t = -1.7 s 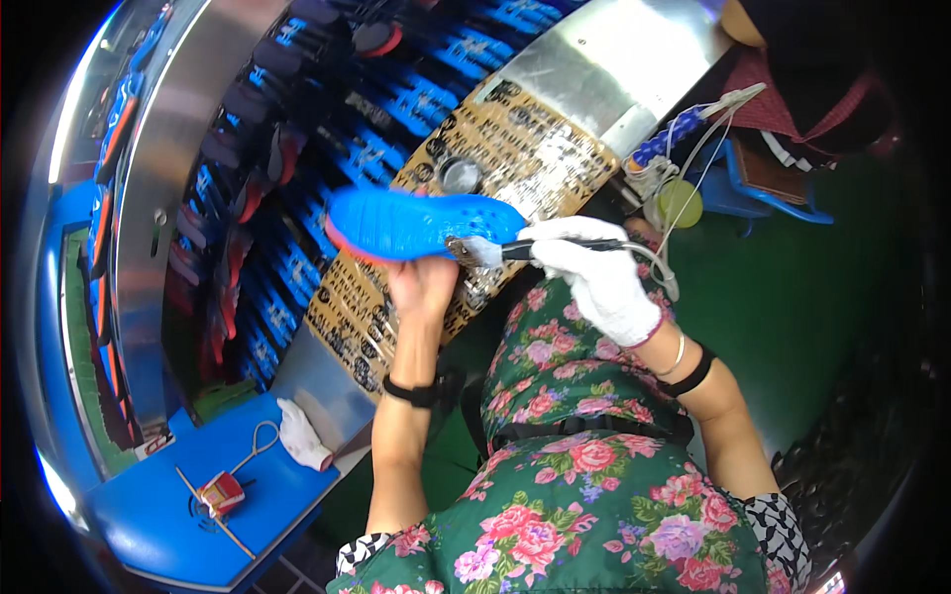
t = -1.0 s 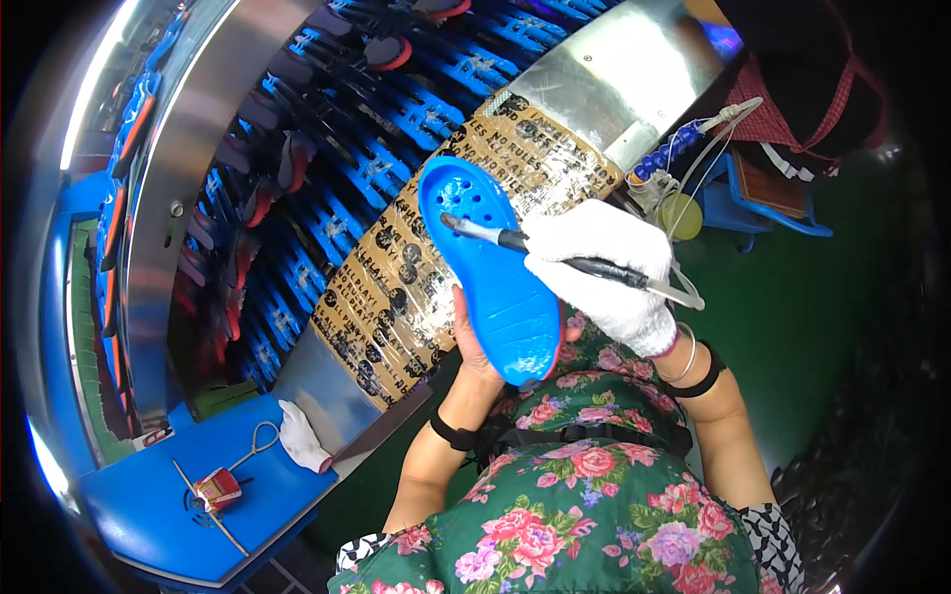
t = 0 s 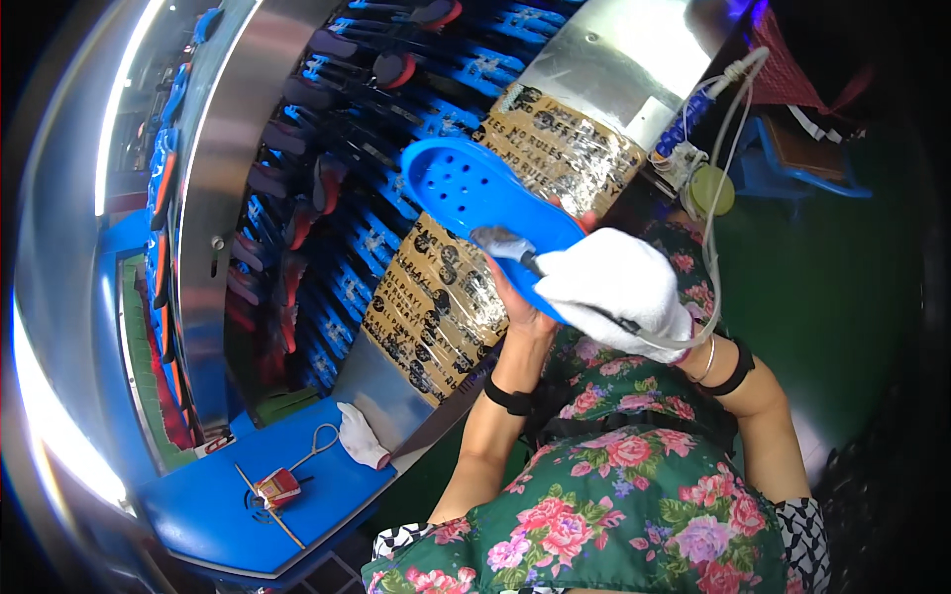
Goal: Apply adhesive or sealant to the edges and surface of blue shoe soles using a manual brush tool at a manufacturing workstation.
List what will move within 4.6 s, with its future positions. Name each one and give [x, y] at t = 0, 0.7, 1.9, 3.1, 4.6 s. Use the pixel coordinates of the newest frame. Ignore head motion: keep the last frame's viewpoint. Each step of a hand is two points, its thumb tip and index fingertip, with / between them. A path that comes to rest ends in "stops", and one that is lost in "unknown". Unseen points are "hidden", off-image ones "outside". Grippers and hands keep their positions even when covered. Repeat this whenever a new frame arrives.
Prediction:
adhesive brush with black handle and tube: [532, 261] [547, 315] [564, 179] [593, 193] [550, 207]
blue shoe sole with orange edge: [498, 223] [477, 200] [523, 198] [183, 64] [183, 64]
blue shoe sole with orange edge: hidden hidden outside outside [567, 253]
left hand: [471, 254]/[543, 201] [435, 228]/[524, 175] [463, 217]/[549, 195] outside [504, 252]/[554, 196]
right hand: [567, 297]/[557, 281] [579, 321]/[572, 300] [595, 203]/[589, 187] [620, 185]/[612, 172] [584, 268]/[562, 243]

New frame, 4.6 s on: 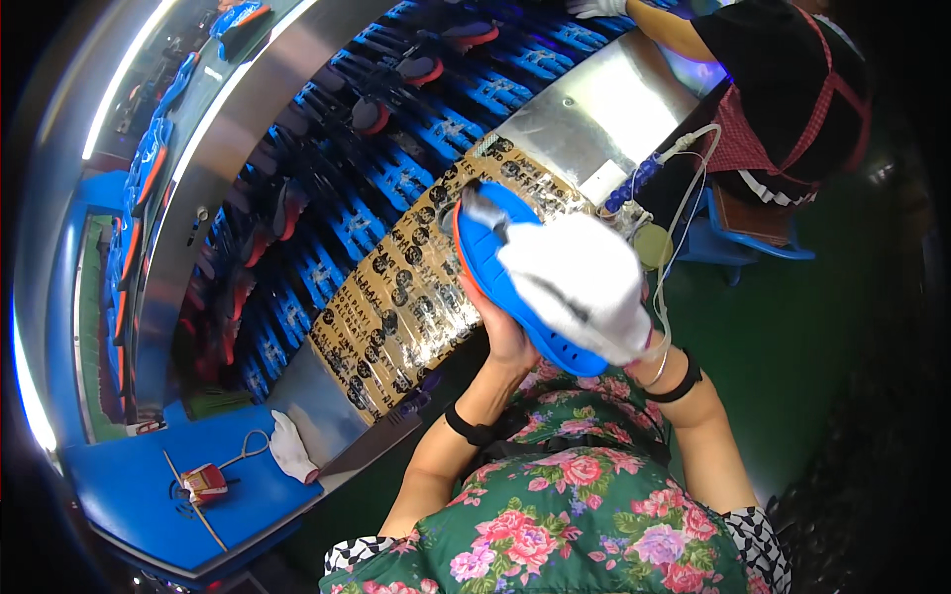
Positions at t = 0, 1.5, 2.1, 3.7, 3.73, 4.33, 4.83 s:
adhesive brush with black handle and tube: [505, 232] [523, 305] [521, 336] [538, 265] [538, 264] [540, 217] [519, 278]
blue shoe sole with orange edge: [513, 285] [460, 255] [456, 247] [509, 286] [509, 283] [519, 273] [501, 260]
left hand: [458, 276]/[508, 235] [395, 260]/[482, 243] [384, 241]/[471, 226] [467, 306]/[523, 279] [473, 307]/[530, 278] [494, 285]/[535, 262] [475, 276]/[539, 253]
right hand: [527, 287]/[511, 261] [545, 321]/[544, 305] [546, 342]/[544, 329] [560, 279]/[552, 261] [561, 280]/[553, 260] [568, 272]/[553, 242] [544, 316]/[537, 295]

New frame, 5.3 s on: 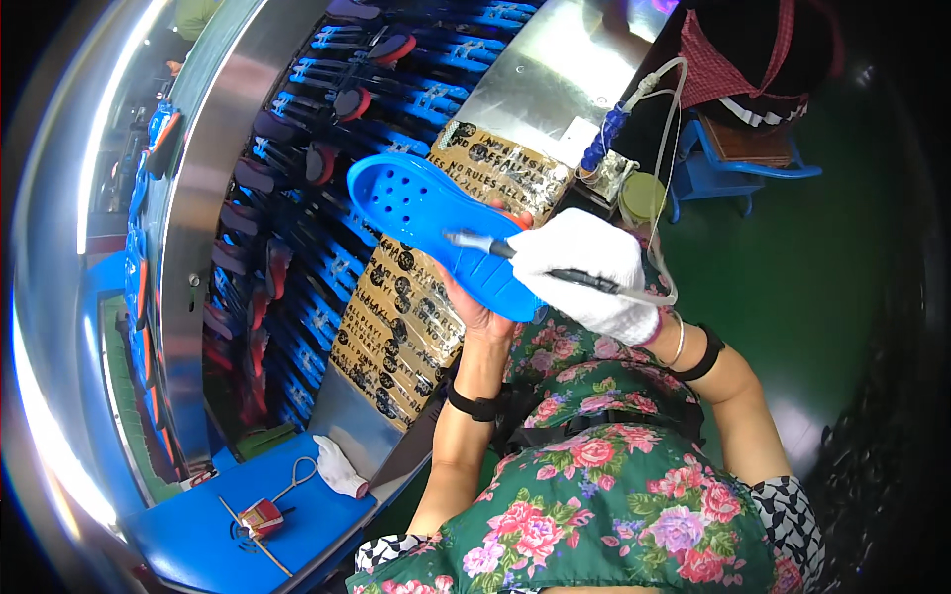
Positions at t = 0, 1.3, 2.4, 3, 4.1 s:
adhesive brush with black handle and tube: [502, 248] [514, 289] [528, 359] [544, 308] [524, 206]
blue shoe sole with orange edge: [446, 233] [461, 191] [498, 223] [446, 252] [199, 69]
left hand: [421, 256]/[493, 204] [417, 222]/[501, 183] [437, 246]/[515, 217] [401, 288]/[471, 240] outside
right hand: [534, 280]/[526, 260] [545, 318]/[527, 306] [555, 358]/[548, 345] [574, 309]/[561, 292] [541, 207]/[533, 197]

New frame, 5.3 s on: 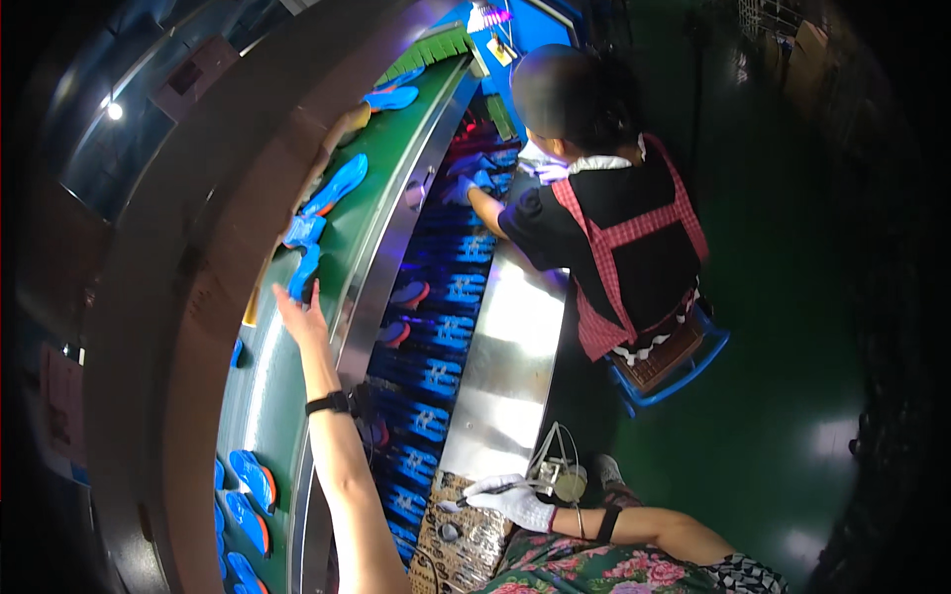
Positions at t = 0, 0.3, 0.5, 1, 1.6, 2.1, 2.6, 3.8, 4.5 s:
adhesive brush with black handle and tube: [467, 500] [470, 494] [445, 488] [384, 513] [375, 507] [382, 515] [405, 558] [427, 554] [443, 556]
blue shoe sole with orange edge: [305, 273] [296, 420] [357, 519] [446, 521] [432, 519] [445, 526] [430, 523] [388, 525] [397, 507]
left hand: [270, 294]/[275, 293] [305, 440]/[302, 418] [354, 530]/[362, 502] [397, 533]/[425, 497] [386, 539]/[408, 490] [395, 545]/[423, 497] [398, 551]/[423, 502] [358, 559]/[397, 515] [346, 520]/[398, 480]
right hand: [470, 507]/[466, 501] [463, 503]/[459, 499] [451, 490]/[445, 485] [414, 518]/[401, 505] [417, 525]/[398, 520] [424, 535]/[400, 529] [434, 560]/[415, 557] [456, 563]/[441, 557] [474, 571]/[454, 570]

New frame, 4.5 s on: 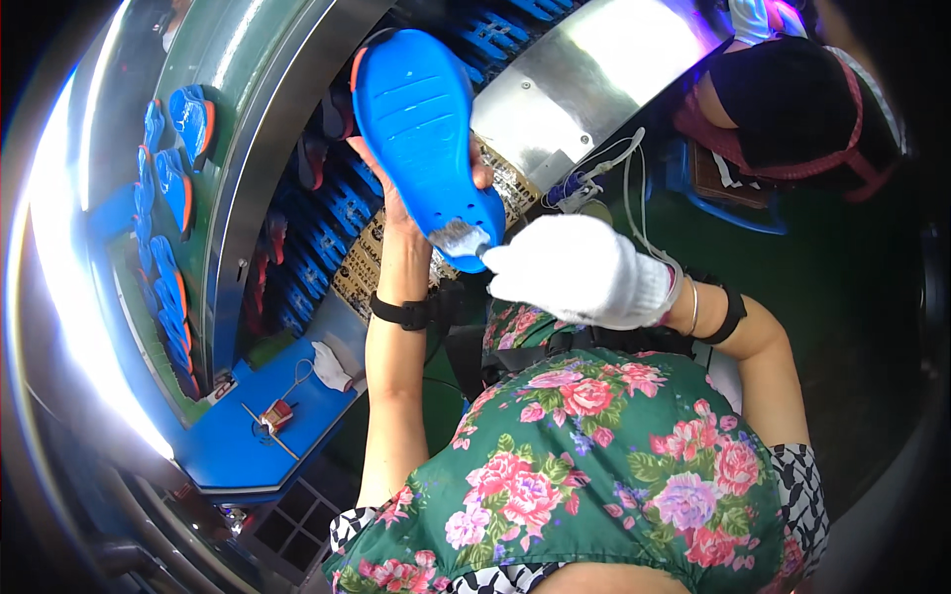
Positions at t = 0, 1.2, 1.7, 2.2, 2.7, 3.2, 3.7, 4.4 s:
adhesive brush with black handle and tube: [487, 252] [541, 154] [534, 150] [499, 121] [505, 145] [517, 139] [524, 195] [521, 211]
blue shoe sole with orange edge: [426, 148] [522, 160] [496, 142] [508, 151] [477, 130] [440, 97] [440, 70] [460, 77]
left hand: [332, 154]/[453, 109] [489, 157]/[516, 133] [444, 162]/[532, 124] [479, 177]/[526, 145] [436, 155]/[509, 112] [398, 129]/[494, 74] [386, 96]/[505, 50] [394, 97]/[509, 74]
right hand: [521, 293]/[501, 283] [579, 174]/[573, 157] [569, 176]/[571, 162] [542, 183]/[515, 163] [550, 190]/[539, 168] [547, 201]/[537, 175] [555, 216]/[552, 197] [555, 237]/[558, 225]

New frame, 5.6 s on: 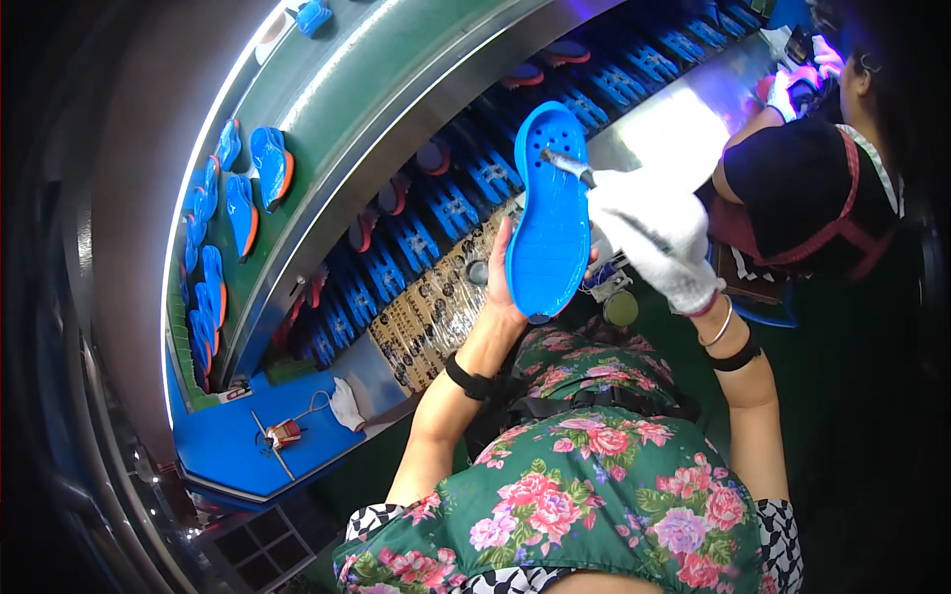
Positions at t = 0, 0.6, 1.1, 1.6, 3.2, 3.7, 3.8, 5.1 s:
adhesive brush with black handle and tube: [588, 177] [565, 248] [590, 246] [592, 260] [622, 259] [623, 257] [634, 243] [624, 313]
blue shoe sole with orange edge: [550, 211] [315, 101] stops
blue shoe sole with orange edge: hidden hidden hidden hidden [583, 262] [580, 282] [582, 282] [565, 223]
left hand: [491, 216]/[566, 208] [284, 149]/[337, 94] outside outside [517, 242]/[572, 212] [521, 267]/[579, 235] [517, 268]/[576, 235] [487, 214]/[602, 219]
right hand: [602, 227]/[596, 207] [591, 259]/[590, 253] [609, 254]/[605, 244] [604, 268]/[602, 258] [643, 280]/[647, 267] [634, 301]/[636, 286] [643, 291]/[648, 276] [638, 345]/[645, 331]

